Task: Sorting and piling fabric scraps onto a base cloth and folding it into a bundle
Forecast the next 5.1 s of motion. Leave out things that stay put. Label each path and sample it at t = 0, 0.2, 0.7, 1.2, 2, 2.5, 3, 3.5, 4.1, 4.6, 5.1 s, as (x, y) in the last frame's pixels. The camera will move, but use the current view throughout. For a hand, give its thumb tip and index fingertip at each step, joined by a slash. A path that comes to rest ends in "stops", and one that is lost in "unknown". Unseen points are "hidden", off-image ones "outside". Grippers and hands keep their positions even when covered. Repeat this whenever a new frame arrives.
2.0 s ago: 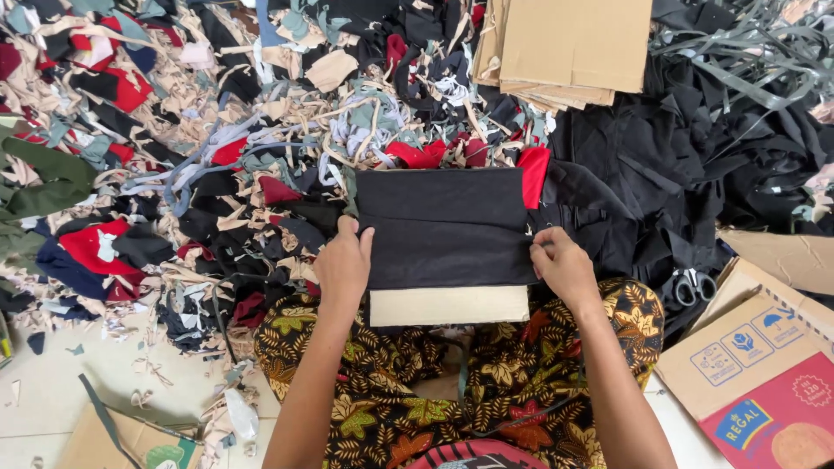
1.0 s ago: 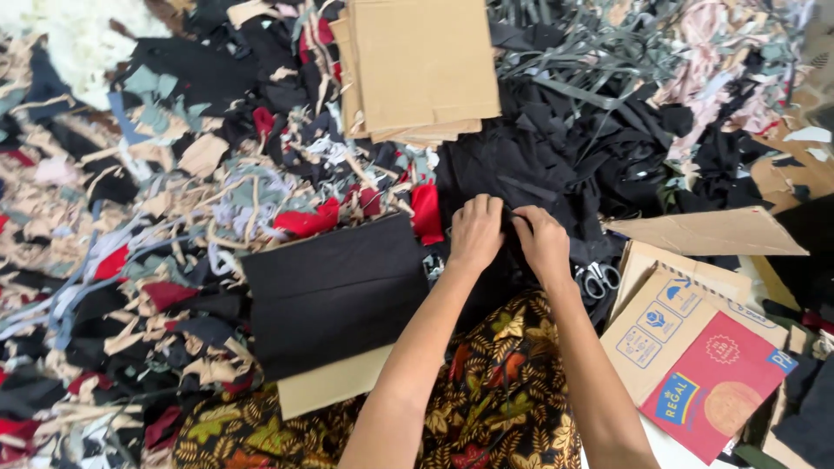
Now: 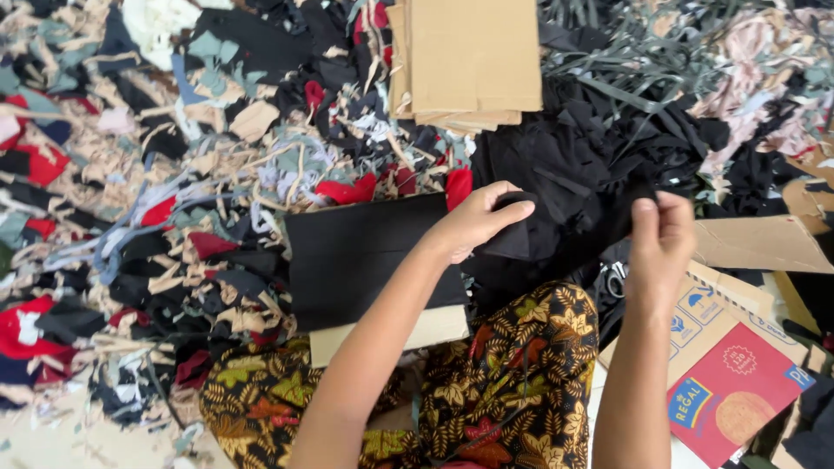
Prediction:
black fabric piece: (573, 232) (551, 248) (415, 355) (400, 327) (402, 325) (400, 328) (404, 333) stops
bunch of pale lavender fabric strips: (289, 172) (289, 172) (289, 172) (289, 172) (289, 172) (289, 172) (289, 172) (289, 172) (291, 181) (301, 126) (283, 89)
left hand: (530, 207)/(530, 208) (498, 241)/(503, 241) (380, 308)/(396, 305) (313, 327)/(312, 329) (310, 320)/(308, 320) (312, 322)/(305, 320) (402, 280)/(389, 249) (353, 212)/(349, 203) (297, 189)/(279, 184) (192, 145)/(190, 135) (264, 106)/(259, 89)
right hand: (645, 202)/(651, 201) (631, 234)/(620, 234) (459, 386)/(434, 370) (473, 314)/(478, 317) (467, 324)/(476, 328) (472, 318)/(474, 311) (517, 202)/(525, 189) (390, 176)/(376, 162) (331, 192)/(311, 179) (345, 137)/(323, 108) (353, 86)/(339, 67)

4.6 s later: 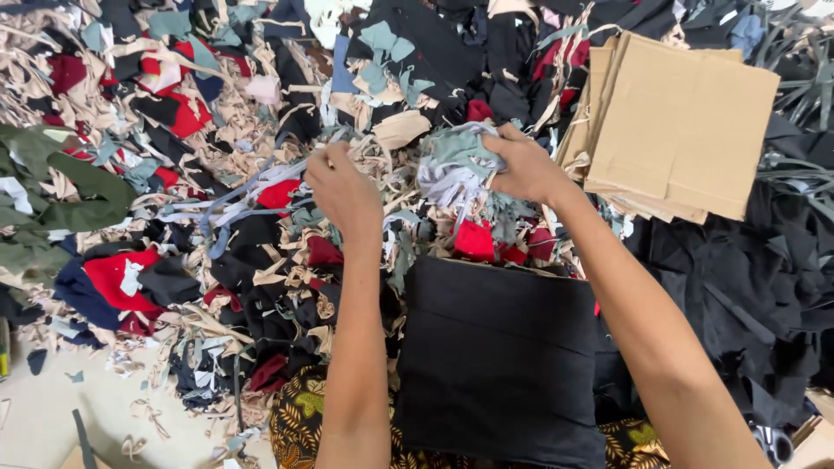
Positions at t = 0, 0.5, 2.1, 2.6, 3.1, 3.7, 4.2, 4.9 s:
bunch of pale lavender fabric strips: (456, 167) (473, 141) (701, 177) (497, 392) (480, 429) (533, 367) outside (480, 344)
left hand: (343, 160)/(345, 150) (434, 142)/(436, 122) (462, 162)/(461, 157) (487, 237)/(478, 224) (460, 255)/(466, 245) (332, 163)/(333, 170) (361, 269)/(384, 256) (463, 314)/(485, 277)
right hand: (490, 184)/(477, 145) (538, 146)/(530, 121) unknown

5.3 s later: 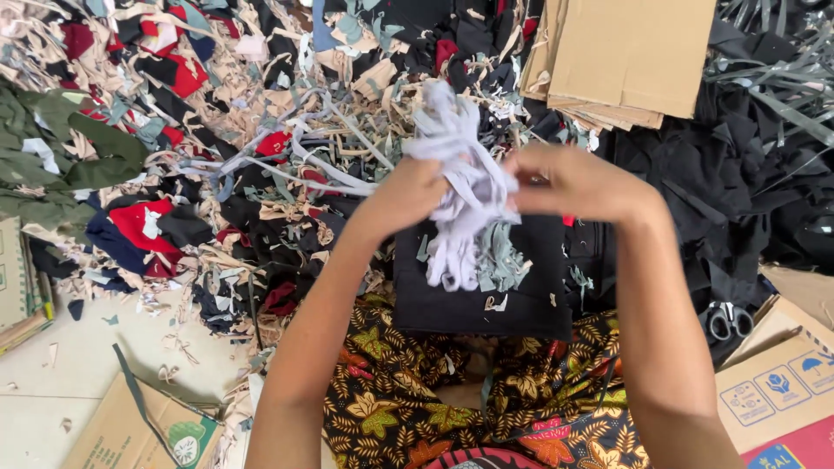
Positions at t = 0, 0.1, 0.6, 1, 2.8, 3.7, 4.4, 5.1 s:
bunch of pale lavender fabric strips: (461, 195) (482, 218) (499, 229) (491, 240) (461, 262) (490, 224) (476, 248) (476, 232)
left hand: (460, 198)/(454, 198) (490, 223)/(472, 233) (521, 228)/(518, 228) (451, 259)/(485, 228) unknown
right hand: (507, 204)/(500, 180) (519, 213)/(509, 154) (407, 203)/(415, 195) (459, 111)/(468, 140) (358, 236)/(362, 222) (507, 196)/(492, 177) (508, 260)/(502, 230) (520, 221)/(527, 182)

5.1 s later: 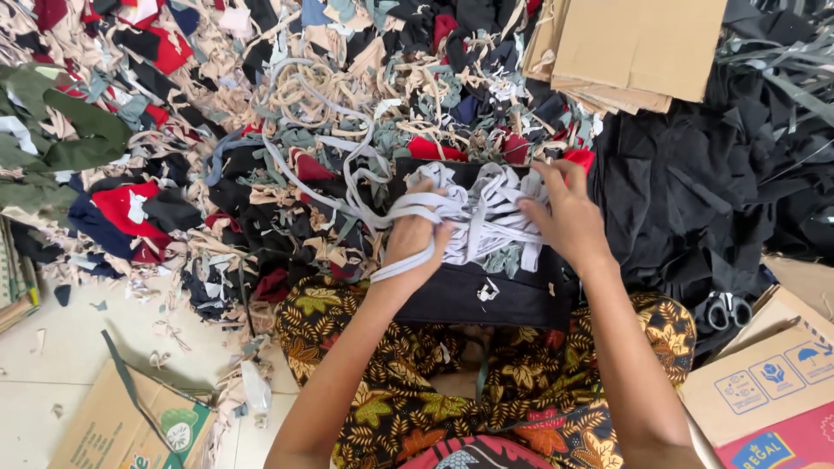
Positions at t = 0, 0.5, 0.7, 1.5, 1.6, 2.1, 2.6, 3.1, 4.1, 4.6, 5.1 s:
bunch of pale lavender fabric strips: (476, 219) (460, 218) (499, 214) (451, 221) (451, 223) (475, 234) (458, 232) (477, 231) (433, 244) (472, 239) (470, 236)
left hand: (446, 226)/(442, 192) (457, 259)/(465, 220) (467, 261)/(466, 228) (461, 256)/(455, 223) (436, 269)/(438, 228) (363, 143)/(393, 151) (555, 286)/(541, 288) (486, 275)/(482, 257) (596, 351)/(609, 313) (335, 155)/(337, 153) (413, 212)/(410, 190)
right hand: (521, 208)/(530, 168) (480, 193)/(473, 174) (400, 223)/(395, 168) (411, 244)/(394, 258) (494, 266)/(479, 282) (674, 354)/(650, 372) (551, 197)/(456, 182) (705, 331)/(682, 340) (579, 286)/(552, 269) (705, 253)/(686, 231) (434, 299)/(415, 279)

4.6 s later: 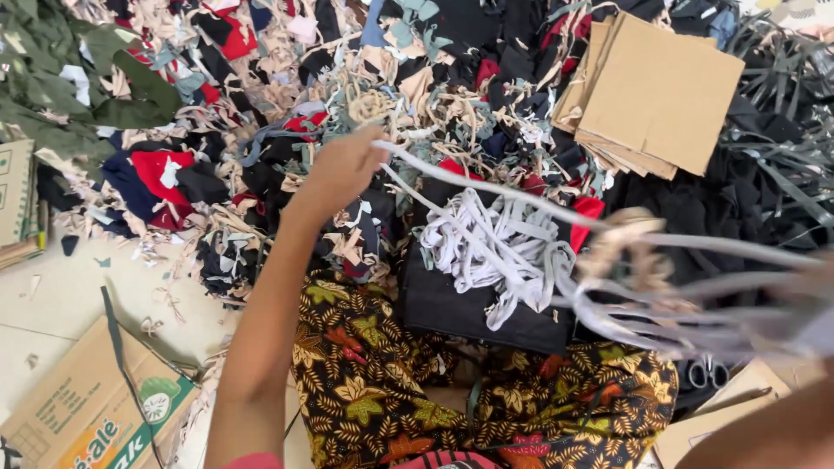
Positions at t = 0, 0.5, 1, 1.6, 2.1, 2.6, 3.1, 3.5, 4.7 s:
bunch of pale lavender fabric strips: (502, 250) (497, 250) (494, 252) (492, 253) (492, 263) (501, 251) (496, 255) (499, 251) (482, 245)
left hand: (391, 157)/(391, 156) (453, 218)/(453, 198) (460, 279)/(460, 277) (448, 273)/(451, 281) (480, 263)/(466, 219) (492, 310)/(490, 254) (449, 283)/(467, 256) (469, 281)/(469, 226) (429, 177)/(431, 173)
right hand: (706, 292)/(691, 271) (451, 305)/(436, 283) (538, 300)/(527, 277) (521, 300)/(514, 292) (476, 215)/(469, 199) (564, 326)/(569, 267) (556, 305)/(557, 284) (557, 318)/(561, 270) (595, 238)/(597, 211)

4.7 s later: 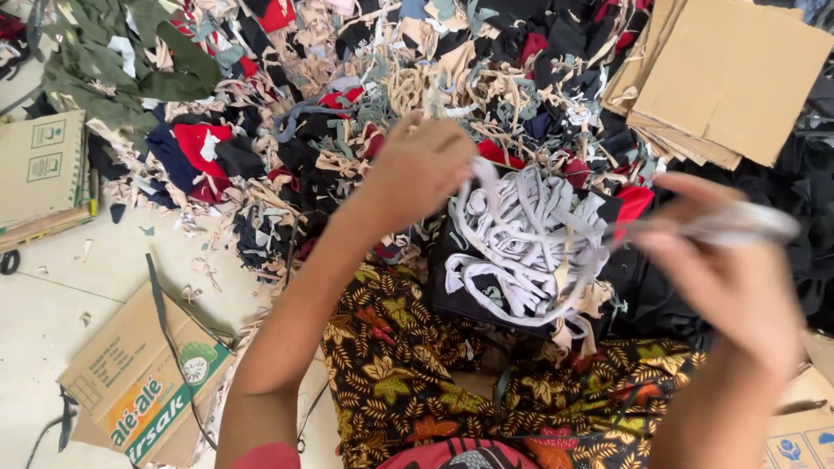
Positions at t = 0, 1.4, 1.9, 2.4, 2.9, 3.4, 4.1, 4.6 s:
bunch of pale lavender fabric strips: (524, 241) (529, 244) (542, 243) (534, 246) (535, 243) (537, 241) (540, 245) (540, 255)
left hand: (471, 166)/(473, 161) (319, 165)/(323, 125) (520, 305)/(534, 246) (515, 323)/(541, 259) (515, 315)/(535, 256) (519, 315)/(537, 254) (535, 311)/(540, 259) (541, 246)/(526, 221)
right hand: (653, 241)/(656, 211) (615, 246)/(605, 230) (592, 293)/(579, 268) (557, 345)/(589, 312) (602, 340)/(605, 327) (595, 339)/(615, 323) (607, 298)/(601, 278) (558, 310)/(550, 295)

